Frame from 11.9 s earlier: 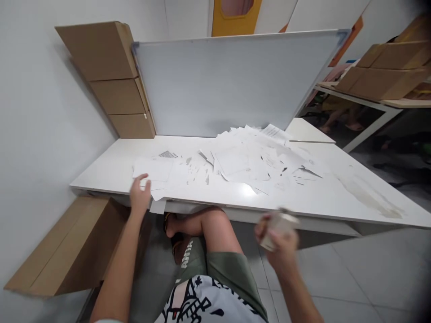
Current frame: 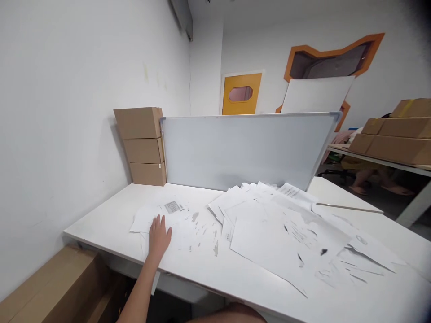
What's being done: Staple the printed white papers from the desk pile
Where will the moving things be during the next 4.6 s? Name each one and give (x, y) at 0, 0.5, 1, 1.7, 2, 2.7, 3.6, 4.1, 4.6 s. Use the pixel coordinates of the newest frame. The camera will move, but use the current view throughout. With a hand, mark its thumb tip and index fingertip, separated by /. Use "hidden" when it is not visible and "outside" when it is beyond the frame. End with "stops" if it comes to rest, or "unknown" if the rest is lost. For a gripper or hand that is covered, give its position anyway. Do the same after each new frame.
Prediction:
white paper with gray printed block: (171, 212) (177, 217) (227, 261) (221, 277) (221, 274) (234, 291) stops
left hand: (170, 229)/(168, 225) (170, 229)/(172, 231) (221, 300)/(228, 296) (195, 309)/(200, 290) (210, 320)/(212, 299) outside/(233, 297) unknown

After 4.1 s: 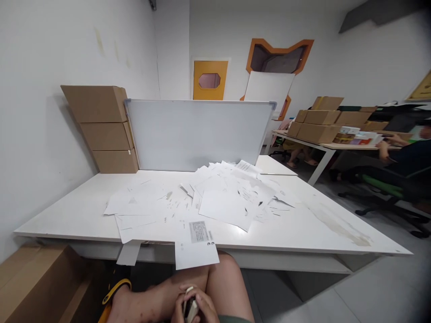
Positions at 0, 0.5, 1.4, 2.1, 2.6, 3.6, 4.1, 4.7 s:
cream stapler: (191, 305) (185, 309) (178, 316) (178, 316) (179, 315) (183, 293) (185, 282) (179, 265)
right hand: (198, 294)/(186, 300) (195, 292)/(184, 297) (179, 315)/(173, 297) (178, 310)/(173, 294) (179, 309)/(175, 288) (199, 283)/(192, 276) (195, 284)/(189, 278) (193, 282)/(186, 279)

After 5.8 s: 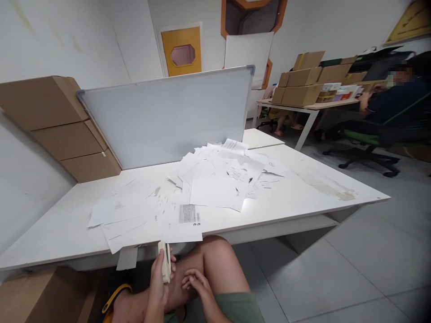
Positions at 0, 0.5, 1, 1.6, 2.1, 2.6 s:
cream stapler: (164, 261) (164, 260) (164, 261) (167, 276) stops
white paper with gray printed block: (184, 222) (184, 222) (182, 224) (179, 253) stops
left hand: (166, 250)/(171, 250) (166, 246)/(172, 250) (164, 247)/(171, 251) (169, 267)/(170, 263) stops
right hand: (191, 276)/(185, 276) (191, 276)/(185, 276) (190, 256)/(190, 234) (200, 271)/(193, 263) stops

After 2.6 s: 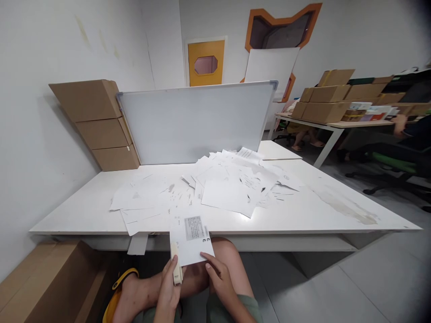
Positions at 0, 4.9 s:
cream stapler: (176, 264) (190, 298)
white paper with gray printed block: (191, 239) (226, 193)
left hand: (180, 256)/(180, 251) (188, 308)/(193, 288)

